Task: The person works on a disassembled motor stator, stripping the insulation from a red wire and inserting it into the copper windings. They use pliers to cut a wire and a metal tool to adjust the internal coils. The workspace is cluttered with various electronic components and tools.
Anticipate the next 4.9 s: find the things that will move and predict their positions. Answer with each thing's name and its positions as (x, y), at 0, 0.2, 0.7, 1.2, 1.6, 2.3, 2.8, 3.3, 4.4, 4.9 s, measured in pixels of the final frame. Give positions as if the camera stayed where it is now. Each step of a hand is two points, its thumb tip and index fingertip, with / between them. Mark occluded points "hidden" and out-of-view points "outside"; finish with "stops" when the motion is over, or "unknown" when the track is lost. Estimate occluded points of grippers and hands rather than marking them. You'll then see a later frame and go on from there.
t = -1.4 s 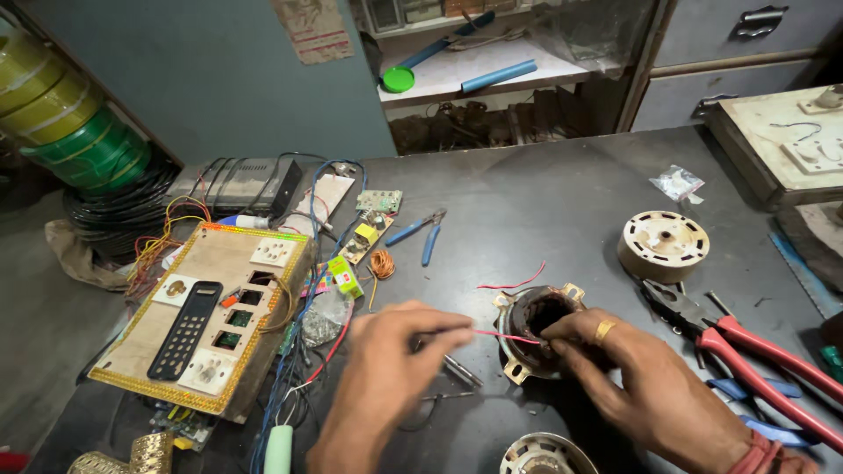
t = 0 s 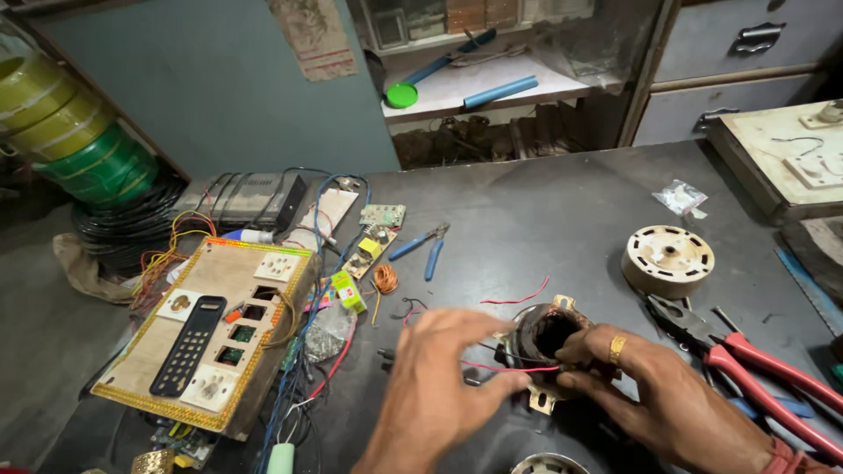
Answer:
long thin red lead wire: (501, 369) (498, 366) (510, 368) (508, 308) (468, 303) (468, 303) (468, 303) (468, 303) (502, 300) (478, 301)
left hand: (520, 377)/(505, 324) (528, 380)/(517, 364) (534, 380)/(527, 359) (531, 343)/(524, 332) (562, 387)/(551, 362) (555, 375)/(549, 363) (545, 380)/(539, 348) (512, 353)/(515, 337) (499, 330)/(492, 303) (499, 336)/(489, 312)
right hand: (567, 391)/(561, 362) (564, 391)/(560, 359) (568, 399)/(556, 350) (575, 360)/(561, 327) (578, 362)/(564, 341) (578, 382)/(554, 342) (575, 388)/(558, 339) (570, 385)/(558, 371) (596, 340)/(595, 332) (595, 338)/(593, 327)

